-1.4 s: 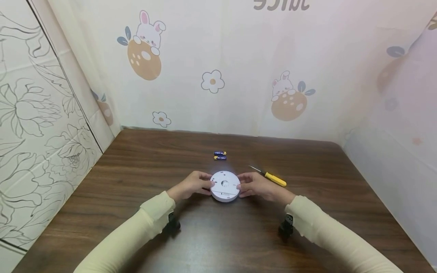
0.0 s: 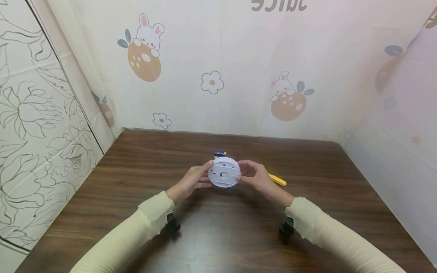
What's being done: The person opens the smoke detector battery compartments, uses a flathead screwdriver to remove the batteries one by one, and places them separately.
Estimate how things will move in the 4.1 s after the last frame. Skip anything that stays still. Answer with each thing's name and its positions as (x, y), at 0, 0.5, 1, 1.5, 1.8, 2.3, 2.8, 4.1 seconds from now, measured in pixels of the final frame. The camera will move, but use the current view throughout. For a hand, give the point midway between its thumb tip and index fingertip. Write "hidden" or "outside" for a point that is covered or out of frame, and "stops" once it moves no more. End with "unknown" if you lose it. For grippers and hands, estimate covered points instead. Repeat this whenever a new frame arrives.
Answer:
left hand: (220, 166) (222, 169) (221, 167) (222, 170) (223, 174) (223, 177) stops

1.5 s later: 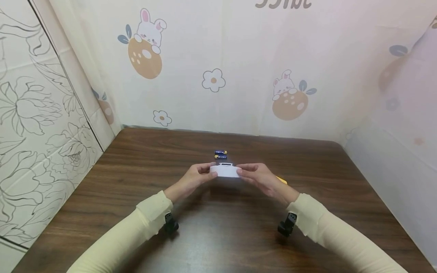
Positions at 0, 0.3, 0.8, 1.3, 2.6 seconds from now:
round white smoke detector: (225, 170) (224, 174) stops
left hand: (224, 169) (224, 173) (224, 176) stops
right hand: (243, 169) (241, 172) (239, 177) (240, 179) unknown

